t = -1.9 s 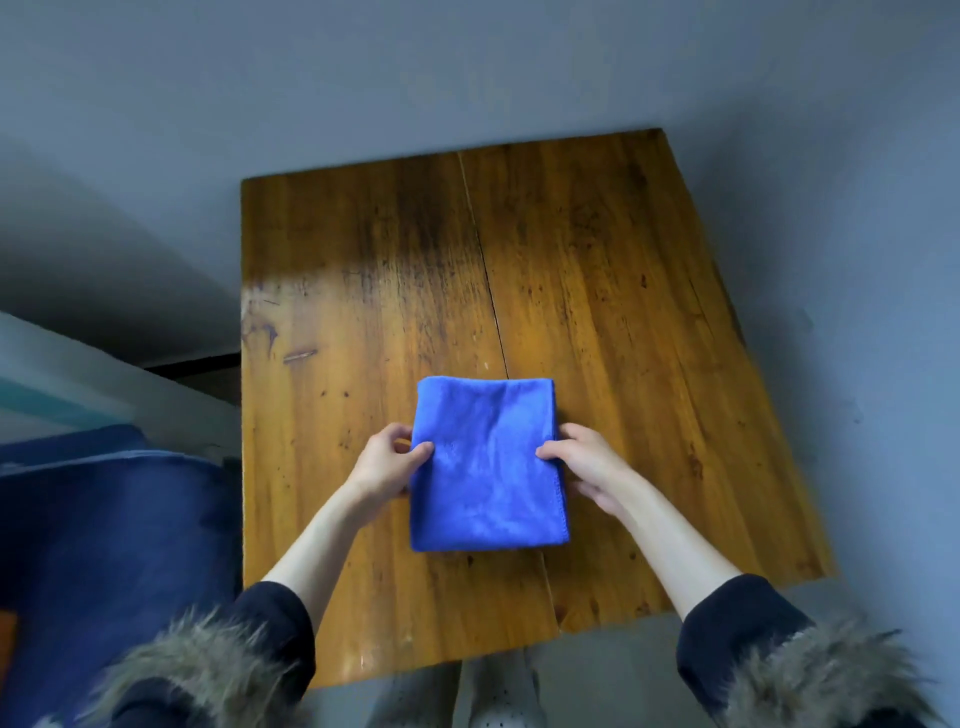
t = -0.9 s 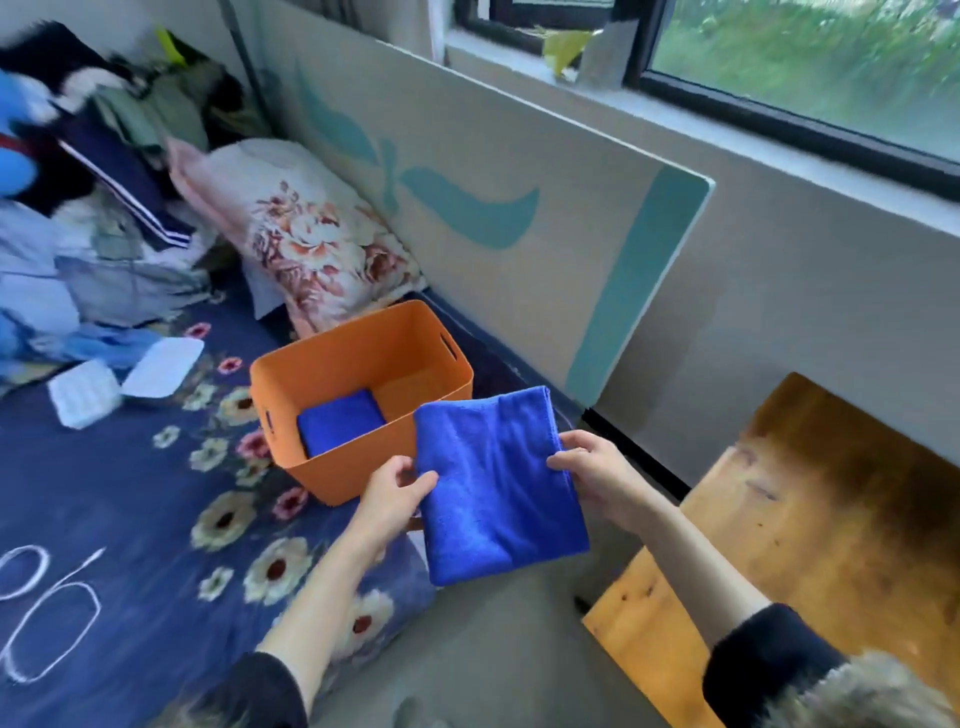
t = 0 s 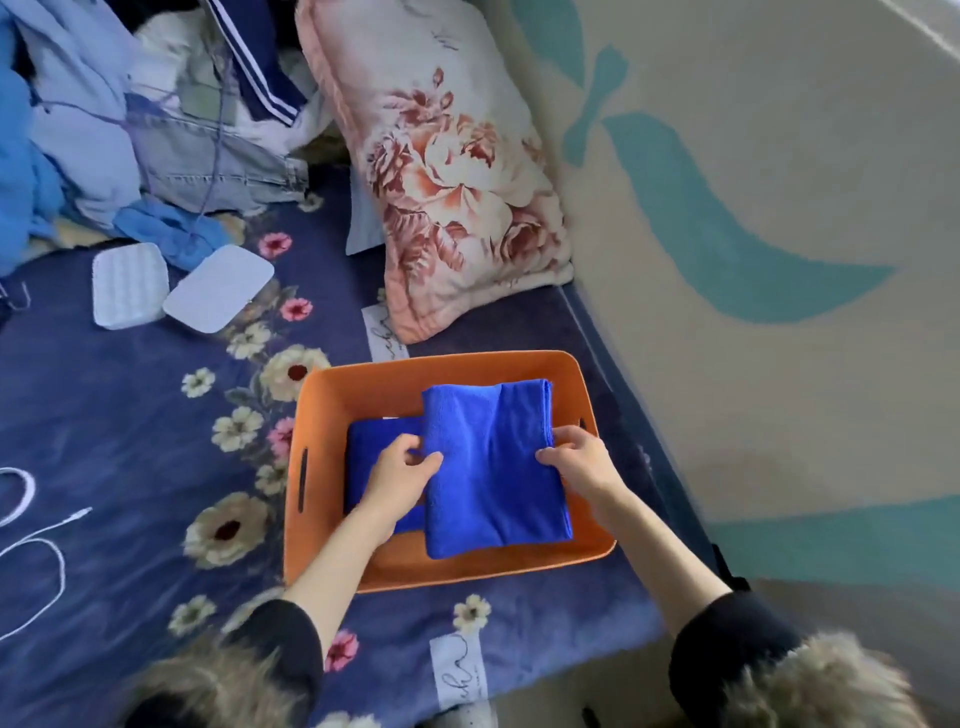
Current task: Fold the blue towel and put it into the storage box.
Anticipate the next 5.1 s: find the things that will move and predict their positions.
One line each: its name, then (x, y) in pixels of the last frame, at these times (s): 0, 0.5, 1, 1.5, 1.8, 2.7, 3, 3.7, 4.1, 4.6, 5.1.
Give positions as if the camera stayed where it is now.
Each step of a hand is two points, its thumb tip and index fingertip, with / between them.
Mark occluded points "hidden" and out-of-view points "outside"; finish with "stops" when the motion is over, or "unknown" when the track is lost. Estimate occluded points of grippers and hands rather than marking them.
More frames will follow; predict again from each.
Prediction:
blue towel: (494, 467) (489, 457) (492, 451) (486, 448) (486, 448) (486, 448) (486, 448) hidden hidden hidden hidden
left hand: (439, 450)/(432, 450) (455, 456)/(449, 453) (460, 453)/(452, 455) (486, 500)/(470, 426) (482, 498)/(472, 430) (630, 517)/(659, 441) outside unknown
right hand: (536, 451)/(537, 438) (519, 450)/(525, 440) (527, 452)/(540, 435) (515, 494)/(504, 419) (514, 491)/(505, 425) (716, 572)/(803, 512) outside unknown

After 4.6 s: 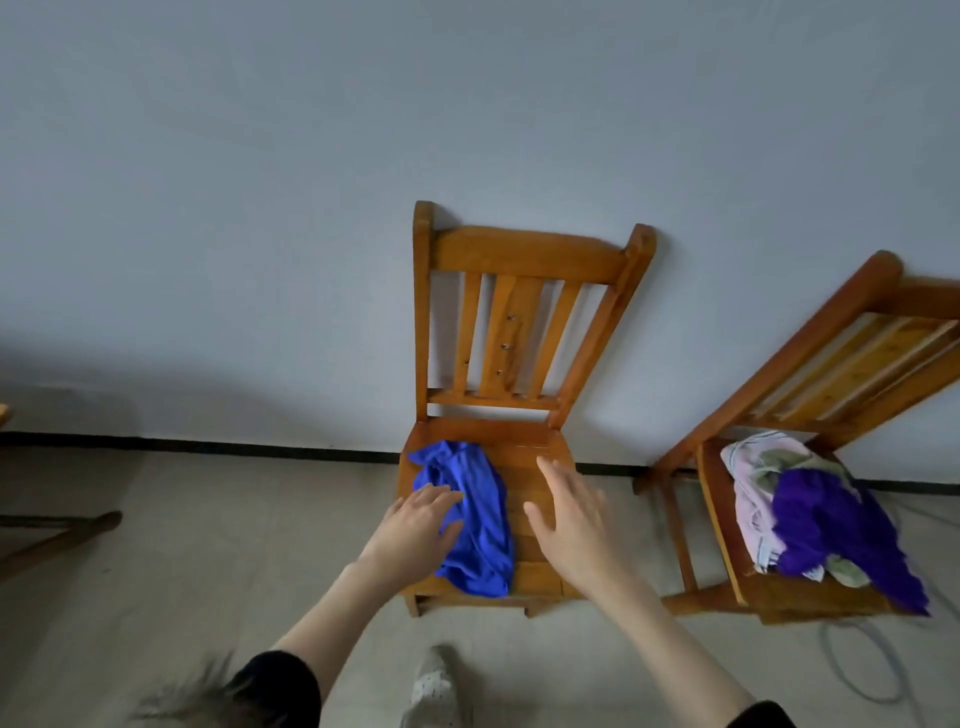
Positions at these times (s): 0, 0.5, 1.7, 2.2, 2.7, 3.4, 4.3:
blue towel: (473, 515) (473, 515) (495, 472) (519, 392) (476, 305) outside outside
left hand: (460, 515)/(464, 484) (457, 538)/(471, 503) (471, 450)/(474, 438) (505, 328)/(515, 323) (372, 144)/(420, 144) outside outside
right hand: (524, 496)/(539, 450) (525, 523)/(527, 503) (522, 452)/(515, 447) (521, 312)/(519, 305) (505, 216)/(507, 228) outside/(28, 296) outside

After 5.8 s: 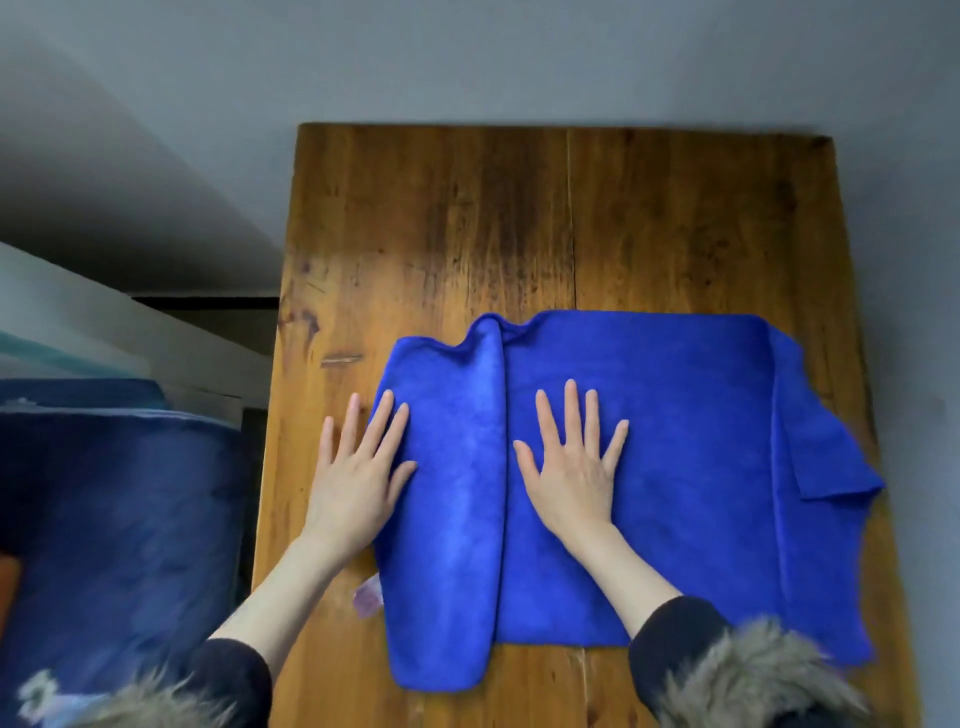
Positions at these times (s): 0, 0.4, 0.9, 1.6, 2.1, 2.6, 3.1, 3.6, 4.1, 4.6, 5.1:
blue towel: (630, 483) (551, 471) (554, 471) (553, 476) (553, 476) (553, 476) (587, 479) (608, 479) (607, 480) (607, 480) (663, 483)
left hand: (417, 455)/(399, 410) (341, 362)/(341, 332) (361, 327)/(327, 322) (391, 400)/(387, 356) (378, 397)/(373, 352) (654, 473)/(649, 431) (692, 473)/(688, 426) (695, 472)/(689, 426) (702, 469)/(693, 425) (883, 392)/(896, 362) (864, 367)/(857, 350)
right hand: (521, 445)/(543, 393) (526, 444)/(549, 399) (527, 442)/(550, 398) (526, 441)/(550, 395) (519, 442)/(544, 396) (778, 492)/(809, 452) (847, 459)/(845, 450) (890, 383)/(904, 372) (847, 491)/(876, 460) (882, 513)/(876, 483) (878, 579)/(863, 592)

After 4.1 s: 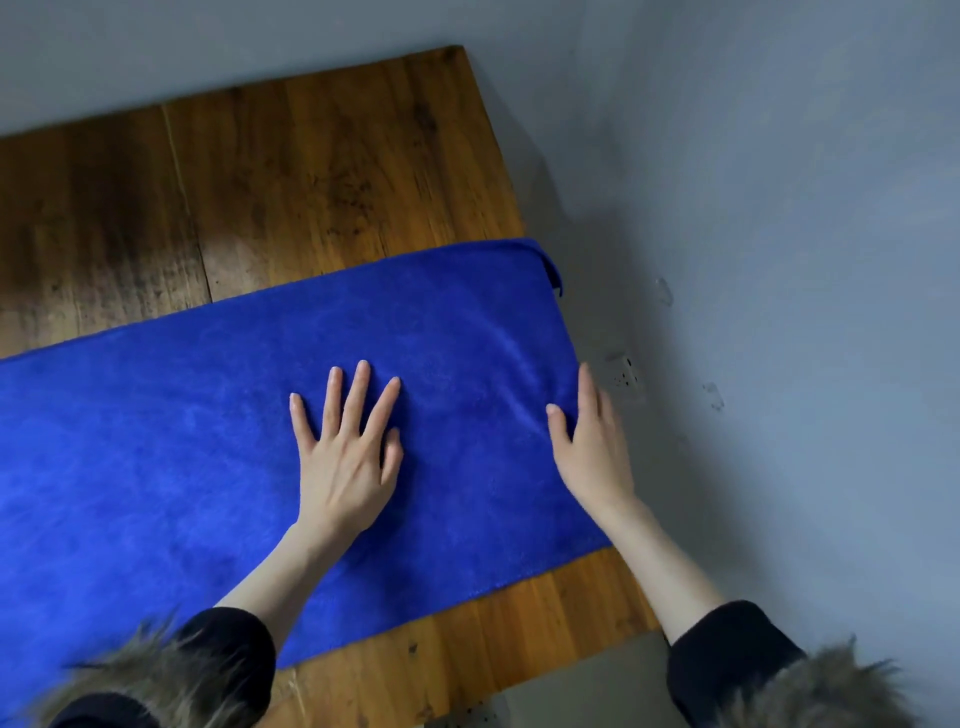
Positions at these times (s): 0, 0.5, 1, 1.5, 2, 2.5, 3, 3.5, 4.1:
blue towel: (270, 480) (270, 480) (404, 452) (408, 438) (414, 447) (149, 555) (16, 597) (150, 505) (199, 482)
left hand: (391, 431)/(389, 385) (556, 293)/(567, 258) (551, 271)/(550, 256) (572, 263)/(558, 259) (527, 197)/(527, 202) (159, 265)/(180, 262) outside outside outside
right hand: (551, 404)/(580, 362) (576, 416)/(579, 387) (634, 477)/(623, 494) (632, 486)/(626, 475) (682, 441)/(676, 439) (454, 539)/(449, 550) outside outside (34, 700)/(69, 614)

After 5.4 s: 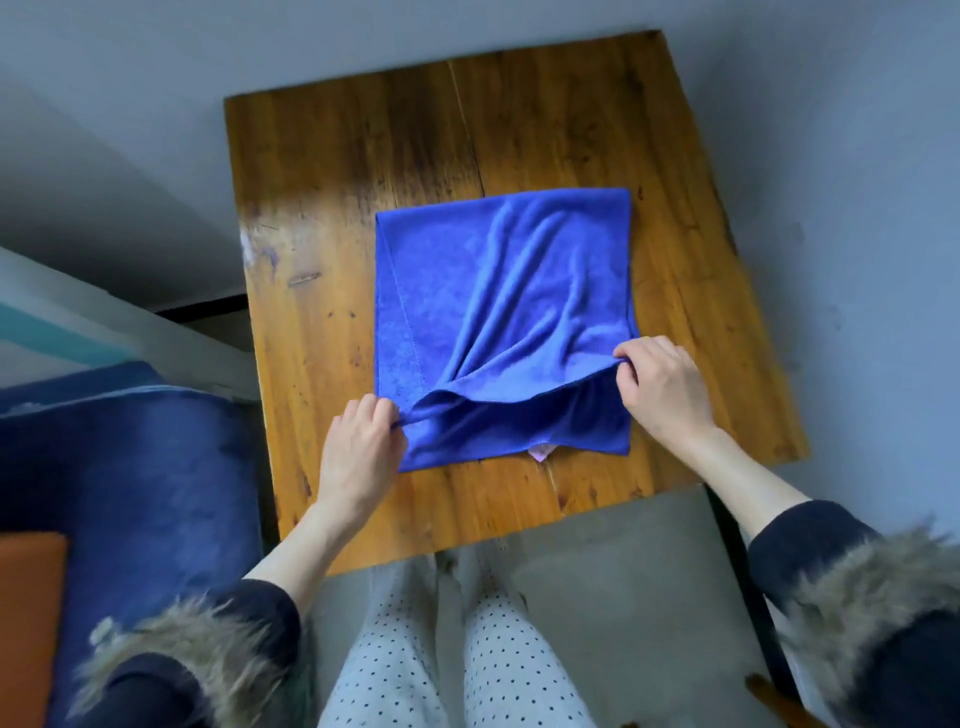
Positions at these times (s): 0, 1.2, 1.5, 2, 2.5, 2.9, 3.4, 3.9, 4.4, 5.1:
blue towel: (506, 326) (507, 321) (513, 286) (484, 264) (432, 154) (529, 82) (556, 129) (519, 81) (488, 161) (453, 146)
left hand: (381, 437)/(383, 431) (387, 457)/(392, 456) (373, 336)/(381, 328) (154, 45)/(181, 29) outside outside unknown
right hand: (632, 366)/(623, 359) (633, 448)/(625, 443) (659, 337)/(660, 332) (819, 154)/(807, 132) outside outside unknown

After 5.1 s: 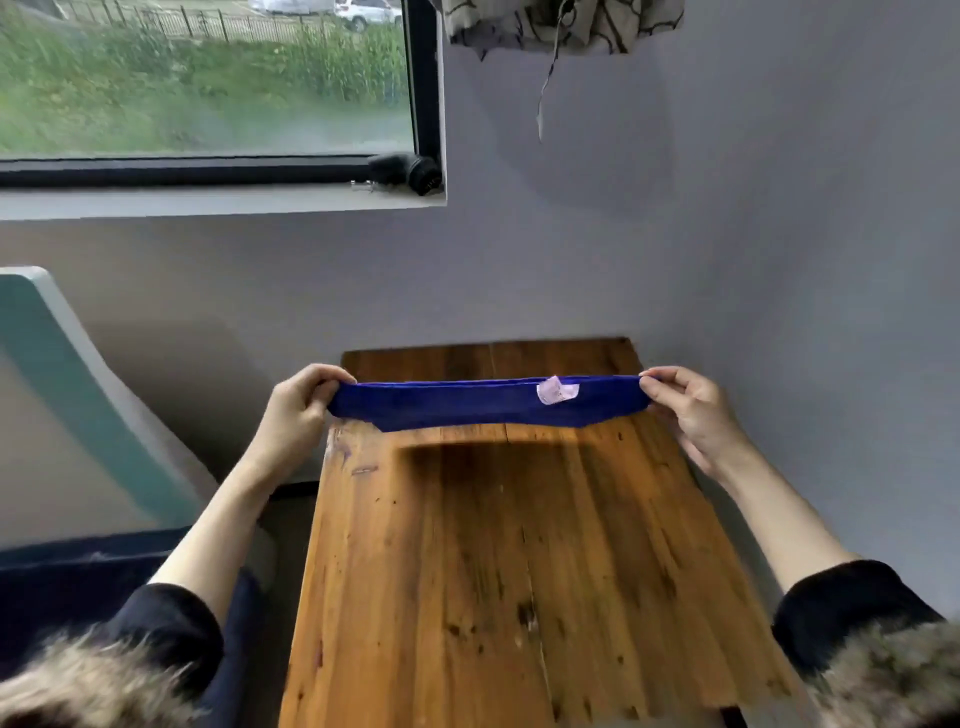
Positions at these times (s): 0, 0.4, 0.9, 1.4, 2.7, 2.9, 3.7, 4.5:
blue towel: (487, 404) (491, 589) (487, 564) (486, 561) (490, 563) (490, 563) (469, 541) (508, 522)
left hand: (329, 384)/(352, 384) (359, 606)/(374, 617) (367, 520)/(380, 523) (381, 504)/(389, 506) (380, 589)/(358, 592) (383, 587)/(365, 590) (377, 560)/(364, 556) (494, 504)/(483, 479)
right hand: (642, 382)/(636, 376) (624, 591)/(617, 590) (595, 514)/(589, 512) (576, 497)/(572, 494) (464, 600)/(468, 560) (461, 598)/(466, 559) (438, 569)/(447, 535) (564, 554)/(555, 544)

